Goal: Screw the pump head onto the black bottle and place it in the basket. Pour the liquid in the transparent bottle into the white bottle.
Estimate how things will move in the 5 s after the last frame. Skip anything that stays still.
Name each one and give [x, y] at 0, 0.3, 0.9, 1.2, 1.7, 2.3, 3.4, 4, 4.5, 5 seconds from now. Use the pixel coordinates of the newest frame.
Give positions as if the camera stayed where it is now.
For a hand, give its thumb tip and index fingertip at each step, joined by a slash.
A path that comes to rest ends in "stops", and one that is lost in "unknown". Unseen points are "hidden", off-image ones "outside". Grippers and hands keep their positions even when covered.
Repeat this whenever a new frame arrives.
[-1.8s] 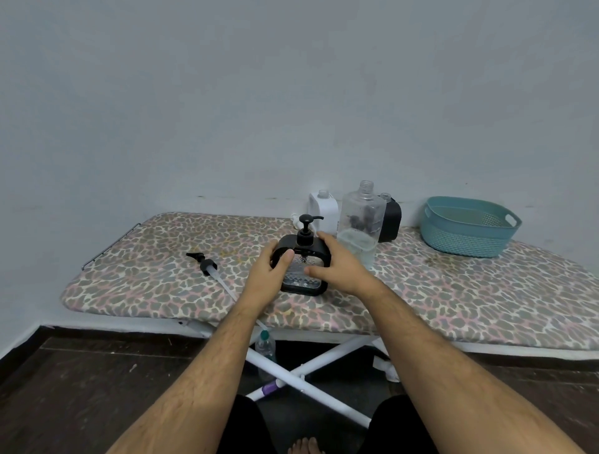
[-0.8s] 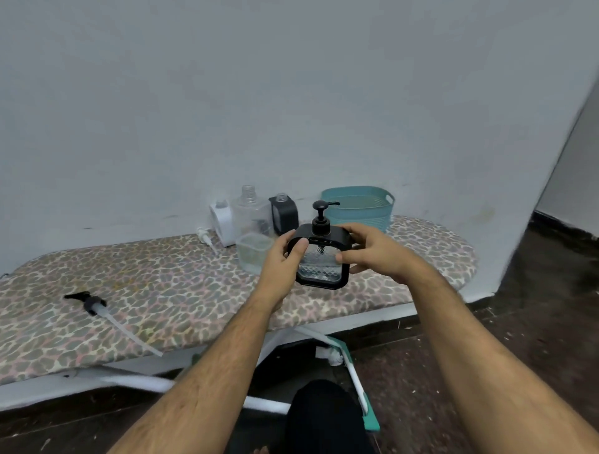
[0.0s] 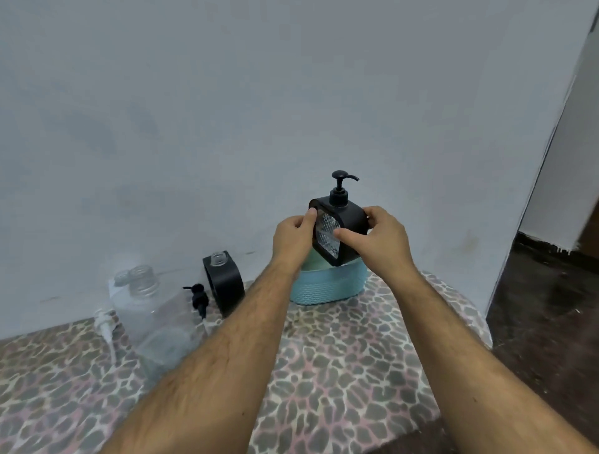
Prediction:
black pump bottle: [337, 229] [340, 239] [339, 249] stops
white square bottle: [122, 288] [122, 288] [122, 288] [122, 288] [122, 288] [122, 288] [122, 288] [130, 302] [68, 320] outside
left hand: [313, 209]/[322, 225] [330, 216]/[333, 236] [333, 243]/[336, 247] [339, 245]/[340, 248] [340, 239]/[335, 242] [280, 295]/[278, 281] [36, 329]/[43, 317] [106, 277]/[118, 279] [35, 294]/[43, 291] outside
right hand: [337, 230]/[352, 216] [332, 239]/[351, 232] [328, 260]/[352, 252] [330, 259]/[356, 249] [336, 254]/[354, 254] [298, 283]/[302, 276] [54, 371]/[111, 324] [121, 328]/[168, 296] [77, 338]/[117, 302] outside/[56, 387]

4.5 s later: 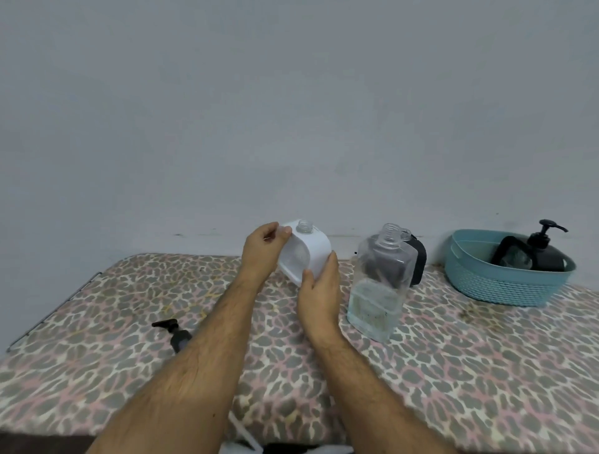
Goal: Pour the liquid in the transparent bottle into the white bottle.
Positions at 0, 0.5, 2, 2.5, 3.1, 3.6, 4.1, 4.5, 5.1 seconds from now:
white square bottle: [304, 254] [303, 329] [340, 360] [342, 364] [344, 366] [340, 367] [335, 347] [333, 344] [333, 341]
large transparent bottle: [382, 284] [382, 284] [382, 284] [382, 281] [437, 312] [445, 394] [445, 404] [437, 390] [443, 378]
left hand: [287, 228]/[283, 227] [285, 304]/[269, 290] [334, 361]/[312, 326] [338, 370]/[318, 335] [340, 370]/[316, 340] [341, 370]/[315, 340] [339, 348]/[313, 321] stops
right hand: [308, 269]/[331, 250] [327, 348]/[330, 298] [398, 319]/[426, 297] [368, 304]/[390, 282] [430, 323]/[464, 260] [438, 399]/[447, 296] [433, 400]/[423, 302] [423, 383]/[407, 293] [424, 371]/[405, 286]

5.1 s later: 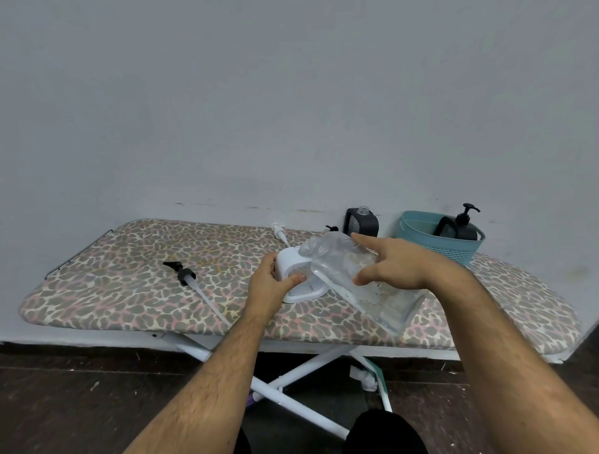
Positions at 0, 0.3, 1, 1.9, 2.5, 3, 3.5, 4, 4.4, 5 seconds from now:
large transparent bottle: [365, 282] [366, 278] [366, 274] [366, 273] [366, 272] stops
right hand: [353, 276]/[349, 230] [353, 274]/[348, 228] [351, 270]/[345, 224] [351, 268]/[343, 223] [351, 267]/[343, 222] [351, 266]/[342, 221] [350, 266]/[343, 221] [349, 264]/[342, 221] stops

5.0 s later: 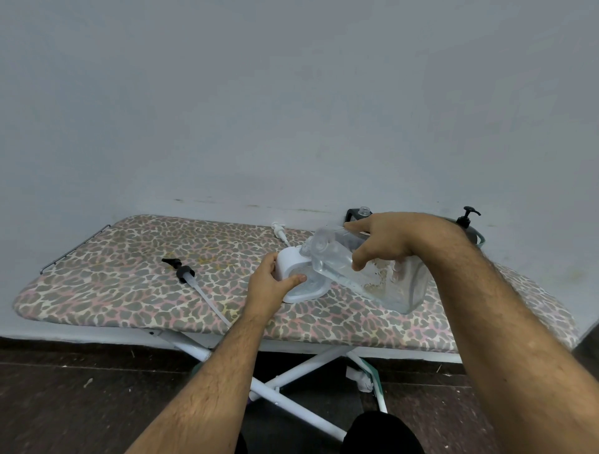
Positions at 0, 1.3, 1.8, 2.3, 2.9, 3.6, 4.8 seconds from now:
white square bottle: [301, 274] [298, 271] [249, 264] [234, 264] [239, 264] [344, 278] [370, 278]
large transparent bottle: [368, 269] [355, 294] [331, 256] [277, 221] [265, 223] stops
left hand: [305, 275]/[289, 259] [297, 271]/[280, 254] [247, 262]/[230, 245] [231, 263]/[214, 244] [235, 263]/[220, 246] [340, 275]/[328, 253] [363, 283]/[346, 254]
right hand: [349, 263]/[342, 220] [350, 301]/[358, 272] [320, 264]/[344, 249] [268, 230]/[289, 218] [279, 231]/[298, 217] [350, 279]/[357, 250] [382, 271]/[388, 240]

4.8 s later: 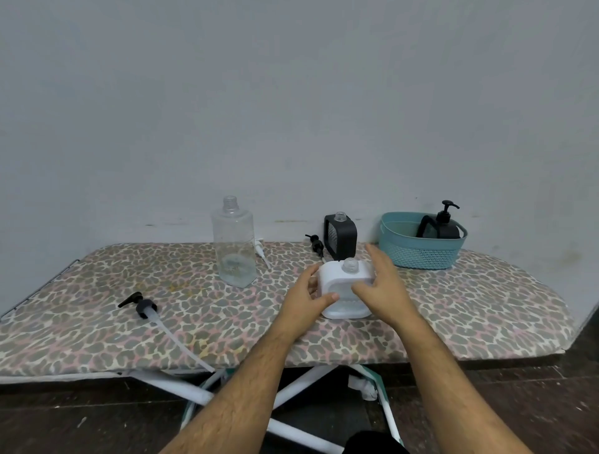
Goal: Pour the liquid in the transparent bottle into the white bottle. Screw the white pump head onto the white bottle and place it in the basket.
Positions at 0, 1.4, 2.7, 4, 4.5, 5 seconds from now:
white square bottle: [346, 289] [364, 273] [331, 291] [318, 294] stops
white pump head: [260, 250] [265, 219] [339, 246] [317, 258] stops
left hand: [338, 296]/[320, 265] [278, 315]/[276, 290] [322, 285]/[315, 263] [305, 281]/[301, 265] stops
right hand: [355, 281]/[361, 247] [265, 225]/[273, 226] [336, 257]/[336, 246] [315, 268]/[329, 231] [310, 268]/[326, 228] [309, 269]/[332, 227]

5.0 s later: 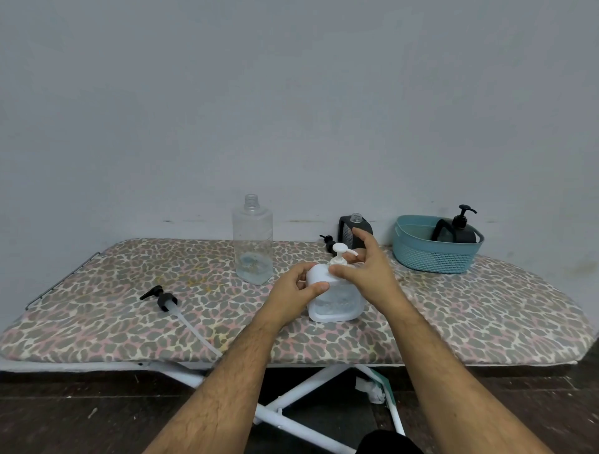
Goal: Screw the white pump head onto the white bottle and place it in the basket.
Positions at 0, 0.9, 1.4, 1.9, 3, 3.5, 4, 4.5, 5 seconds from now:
white square bottle: [335, 294] [337, 294] [331, 295] [329, 297] [358, 288] [420, 229] [437, 220] [434, 228] [432, 231]
white pump head: [339, 257] [340, 257] [339, 257] [340, 257] [359, 248] [429, 190] [442, 190] [436, 209] [439, 215]
left hand: [327, 280]/[320, 263] [326, 283]/[319, 265] [328, 283]/[318, 266] [329, 284]/[318, 267] [339, 266]/[346, 265] [407, 202]/[409, 211] [438, 192]/[429, 208] [440, 229]/[435, 230] [439, 233]/[432, 235]
right hand: [329, 268]/[351, 227] [330, 271]/[343, 229] [327, 266]/[345, 246] [330, 264]/[347, 242] [381, 288]/[376, 266] [432, 223]/[442, 213] [437, 216]/[450, 213] [432, 229]/[446, 227] [446, 233]/[444, 234]

